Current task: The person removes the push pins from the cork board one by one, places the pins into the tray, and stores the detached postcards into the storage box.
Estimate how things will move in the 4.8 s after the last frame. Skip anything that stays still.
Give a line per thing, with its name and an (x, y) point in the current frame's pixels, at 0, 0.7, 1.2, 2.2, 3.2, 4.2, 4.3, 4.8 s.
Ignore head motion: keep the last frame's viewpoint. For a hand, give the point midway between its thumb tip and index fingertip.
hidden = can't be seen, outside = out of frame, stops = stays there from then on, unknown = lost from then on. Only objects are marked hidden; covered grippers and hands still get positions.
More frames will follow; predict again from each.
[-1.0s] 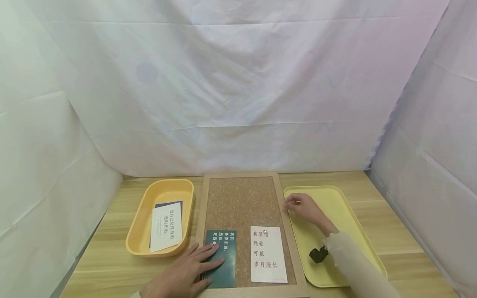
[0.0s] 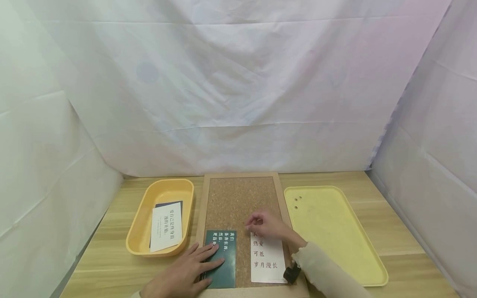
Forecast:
right hand: (247, 231) (233, 236) (233, 237) (232, 238) (228, 237) (224, 247) stops

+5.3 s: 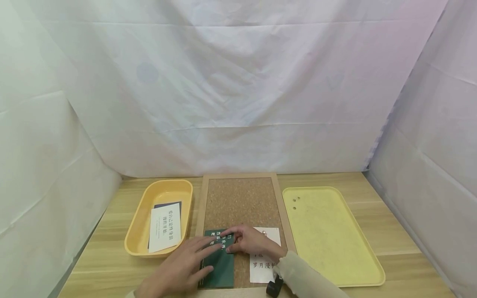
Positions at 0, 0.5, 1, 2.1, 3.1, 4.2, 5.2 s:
left hand: (217, 260) (204, 246) (188, 237) (148, 221) (134, 223) (138, 227) (140, 228)

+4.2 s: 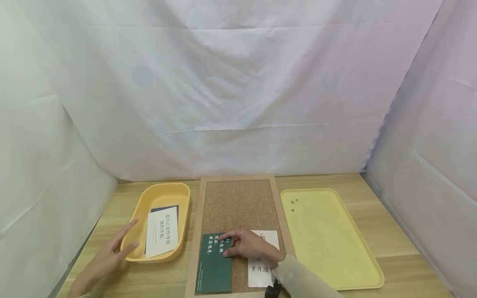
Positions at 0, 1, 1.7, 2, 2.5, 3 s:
dark green postcard: (215, 262) (215, 262) (214, 262) (214, 260) (214, 246) (203, 234)
right hand: (220, 251) (219, 251) (217, 249) (217, 246) (216, 232) (207, 221)

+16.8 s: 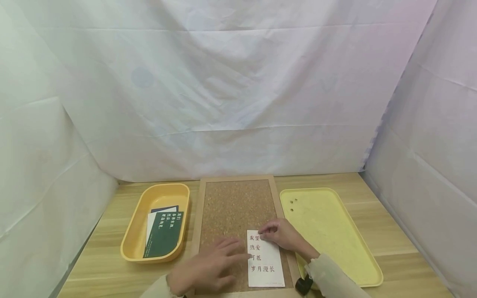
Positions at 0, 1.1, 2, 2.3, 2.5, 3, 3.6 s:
small metal push pin: (261, 234) (261, 233) (261, 232) (261, 232) (260, 231) (261, 229) (272, 221)
left hand: (244, 270) (254, 280) unknown
right hand: (260, 238) (261, 238) (262, 237) (262, 237) (262, 236) (263, 233) (274, 223)

